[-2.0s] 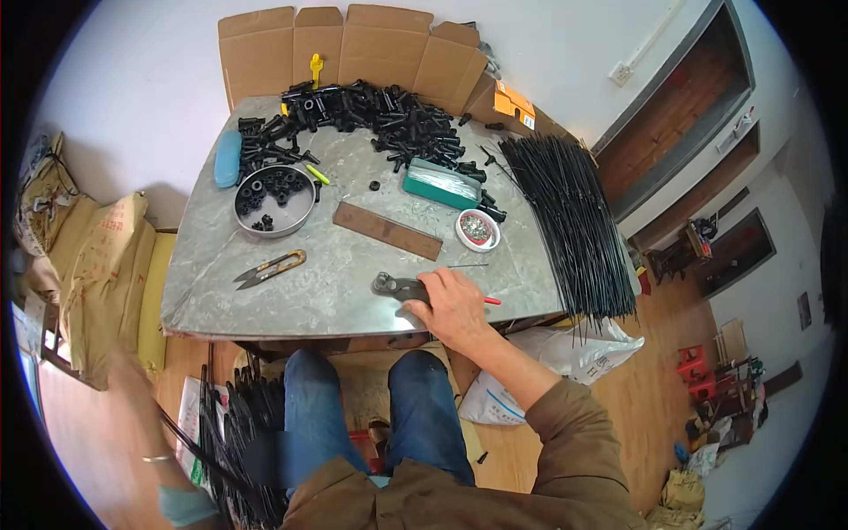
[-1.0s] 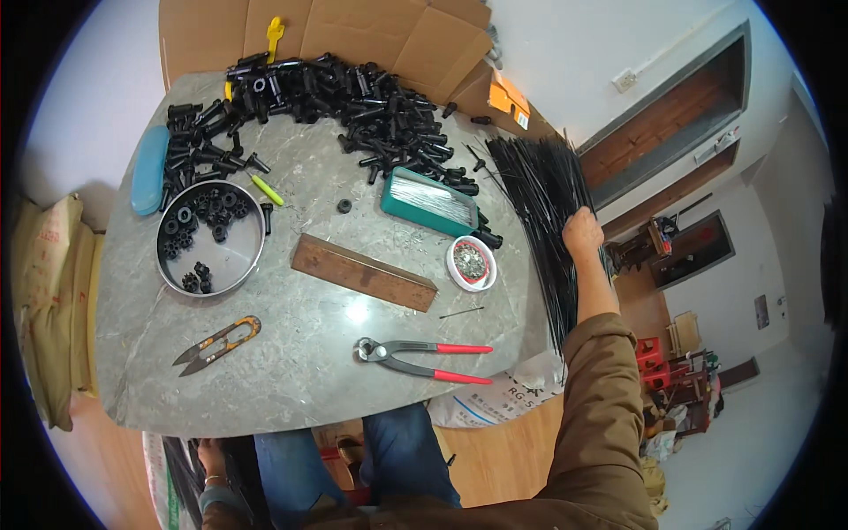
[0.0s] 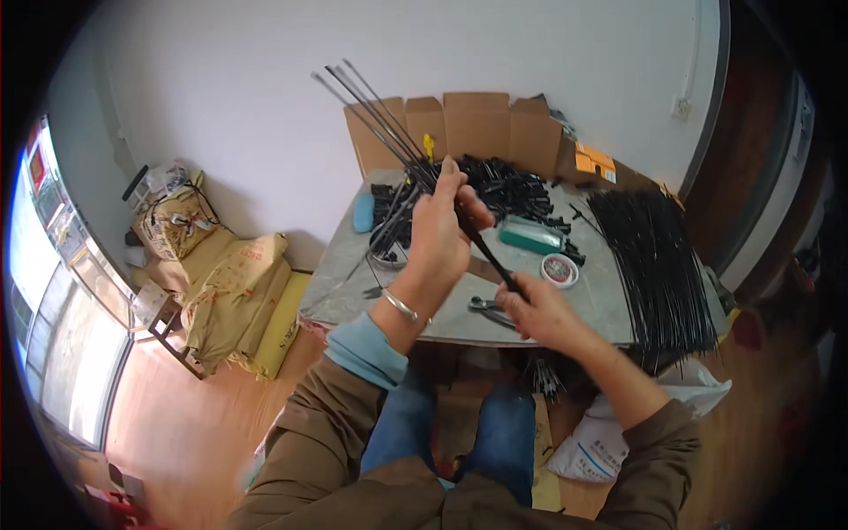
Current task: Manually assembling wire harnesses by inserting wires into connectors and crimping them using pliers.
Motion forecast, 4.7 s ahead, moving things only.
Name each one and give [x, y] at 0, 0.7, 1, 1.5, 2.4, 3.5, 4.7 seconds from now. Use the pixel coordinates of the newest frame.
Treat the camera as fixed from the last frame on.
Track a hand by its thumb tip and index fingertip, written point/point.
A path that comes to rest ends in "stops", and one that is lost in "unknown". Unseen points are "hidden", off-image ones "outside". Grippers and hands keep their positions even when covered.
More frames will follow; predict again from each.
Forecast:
bundle of black umbrella ribs: [450, 205] [444, 190] [452, 206] [466, 209] [455, 213] [444, 284] [477, 294]
left hand: [453, 170]/[470, 183] [442, 152]/[460, 164] [461, 181]/[473, 180] [476, 192]/[487, 199] [466, 198]/[475, 198] [461, 295]/[481, 297] [462, 315]/[476, 259]
right hand: [501, 288]/[506, 287] [454, 302]/[452, 310] [598, 251]/[599, 251] [656, 262]/[666, 264] [514, 252]/[512, 247] [468, 264]/[462, 248] [474, 300]/[462, 295]

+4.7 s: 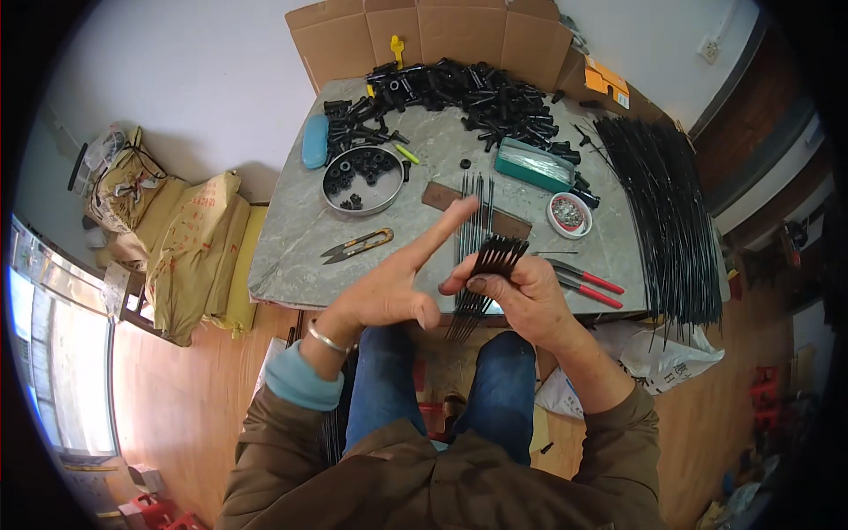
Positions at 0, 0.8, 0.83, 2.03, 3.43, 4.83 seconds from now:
bundle of black umbrella ribs: [482, 272] [485, 251] [486, 251] [487, 261] [491, 269] [494, 274]
left hand: [465, 319]/[478, 214] [510, 251]/[522, 239] [511, 251]/[523, 239] [516, 241]/[527, 233] [528, 272]/[547, 226] [498, 319]/[501, 249]
right hand: [478, 280]/[460, 272] [540, 152]/[544, 152] [543, 149]/[546, 149] [556, 226]/[554, 215] [529, 243]/[554, 226] [536, 149]/[534, 147]

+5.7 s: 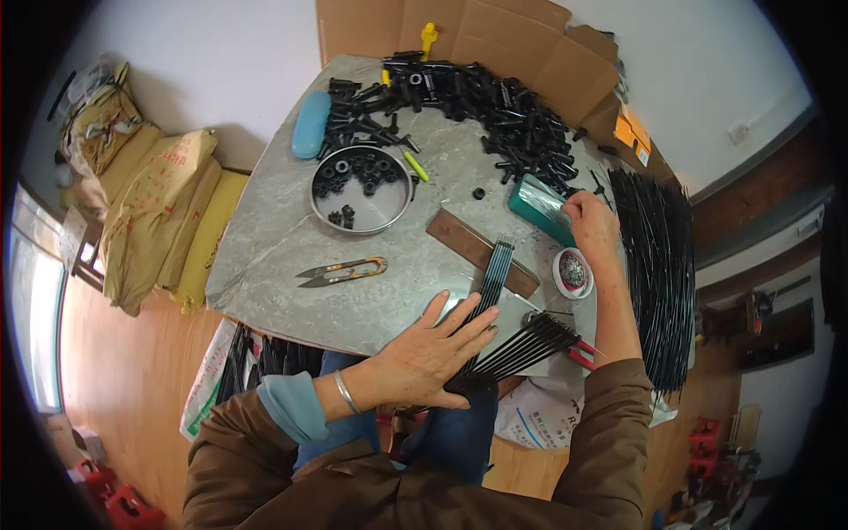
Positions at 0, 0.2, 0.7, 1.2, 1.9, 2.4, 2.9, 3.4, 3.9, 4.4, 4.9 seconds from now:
bundle of black umbrella ribs: [485, 338] [481, 333] [464, 333] [463, 333] [462, 333] [464, 332] [466, 330] [468, 328] [467, 334] stops
thin silver wire: [567, 331] [527, 341] [467, 353] [464, 352] [460, 350] [466, 347] [471, 344] [477, 340] [476, 350] [475, 359] [477, 358]
thin silver wire: hidden hidden [527, 269] [516, 268] [510, 258] [503, 251] [493, 244] [501, 254] stops
thin silver wire: hidden hidden hidden hidden hidden hidden hidden hidden hidden [505, 260] [488, 251]
right hand: [572, 208]/[573, 208] [559, 236]/[558, 233] [539, 276]/[538, 270] [535, 277]/[534, 270] [532, 258]/[532, 255] [523, 253]/[522, 251] [518, 253]/[518, 239] [534, 226]/[534, 225] [562, 209]/[563, 206] [523, 263]/[519, 260] [522, 261]/[519, 258]

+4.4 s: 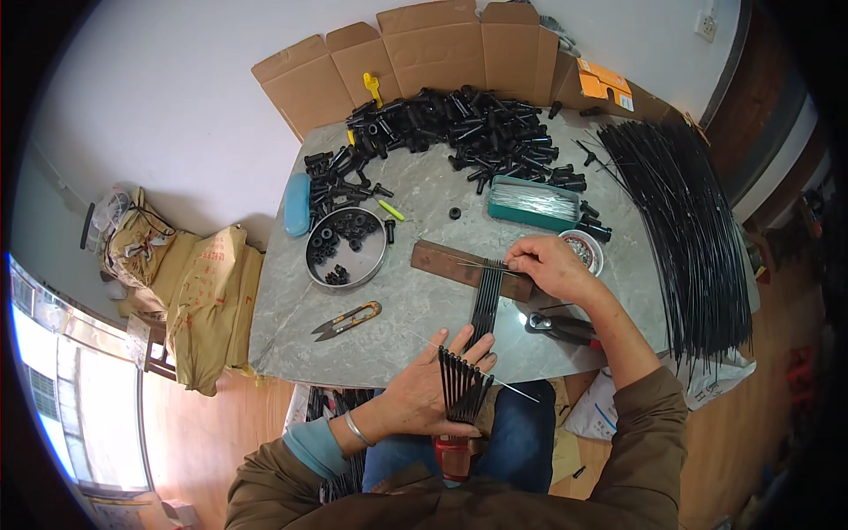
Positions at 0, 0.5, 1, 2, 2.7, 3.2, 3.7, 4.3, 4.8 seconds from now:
bundle of black umbrella ribs: [472, 355] [473, 354] hidden hidden hidden [481, 351] [470, 357] [436, 427] [439, 427]
thin silver wire: [484, 372] [486, 371] hidden hidden hidden [502, 364] hidden hidden hidden
thin silver wire: [498, 266] [479, 263] [477, 261] [472, 258] [479, 259] [480, 258] [494, 254] hidden hidden
right hand: [516, 264]/[514, 262] [516, 262]/[513, 260] [513, 261]/[512, 260] [511, 257]/[509, 250] [520, 261]/[516, 256] [510, 259]/[506, 249] [486, 324]/[464, 304] [470, 428]/[474, 422] [450, 493]/[444, 473]

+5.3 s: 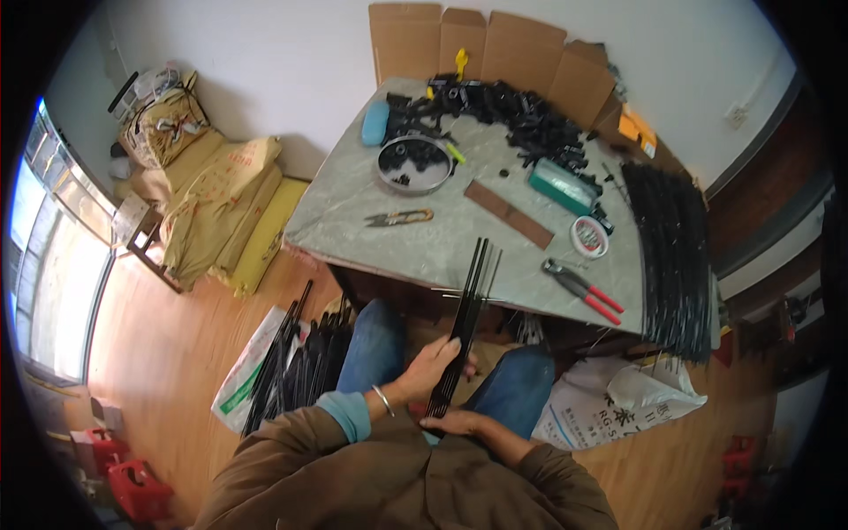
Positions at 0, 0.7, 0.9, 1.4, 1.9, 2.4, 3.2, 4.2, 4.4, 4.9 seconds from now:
bundle of black umbrella ribs: [454, 360] [480, 397] [475, 398] [477, 392] [472, 395] [474, 389] [510, 366] [477, 392] [461, 403] [462, 406]
black plastic umbrella runner: hidden hidden hidden hidden hidden hidden hidden [468, 288] [449, 302] [458, 302]
thin silver wire: [470, 299] [504, 339] [497, 341] [501, 336] [504, 340] [516, 346] hidden [511, 342] [500, 348] [498, 349]
thin silver wire: [464, 291] [496, 328] [490, 330] [505, 329] [505, 333] [511, 335] hidden [512, 333] [504, 339] [503, 342]
left hand: [460, 339]/[471, 341] [509, 344]/[516, 364] [505, 356]/[513, 342] [499, 341]/[513, 330] [499, 346]/[513, 344] [498, 343]/[506, 335] [504, 127]/[494, 121] [486, 304]/[489, 297] [468, 317]/[475, 307] [479, 313]/[481, 308]
right hand: [421, 419]/[416, 414] [604, 387]/[564, 370] [541, 329]/[532, 329] [528, 346]/[526, 345] [534, 352]/[531, 347] [481, 359]/[471, 344] [513, 349]/[500, 342] [494, 347]/[482, 342] [482, 354]/[470, 347] [476, 360]/[466, 353]

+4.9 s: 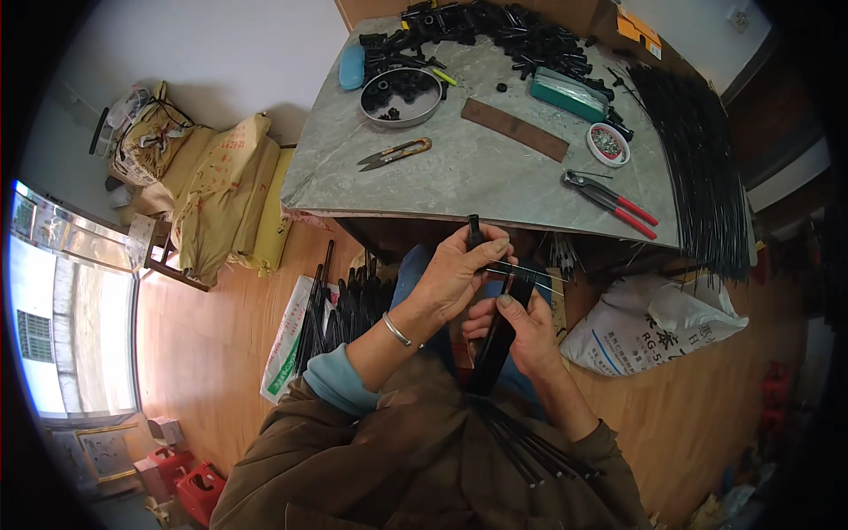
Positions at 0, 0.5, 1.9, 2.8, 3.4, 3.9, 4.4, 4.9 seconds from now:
black plastic umbrella runner: [474, 232] [476, 227] [459, 257] [461, 269] [456, 267] [516, 226] [518, 230] [513, 233]
left hand: [499, 241]/[502, 235] [504, 243]/[503, 237] [499, 268]/[493, 255] [493, 272]/[501, 265] [487, 264]/[493, 266] [524, 233]/[530, 238] [525, 233]/[531, 228] [517, 237]/[527, 232]
right hand: [504, 295]/[493, 288] [504, 292]/[493, 285] [490, 295]/[487, 292] [493, 298]/[481, 304] [490, 290]/[496, 275] [497, 290]/[502, 283] stops

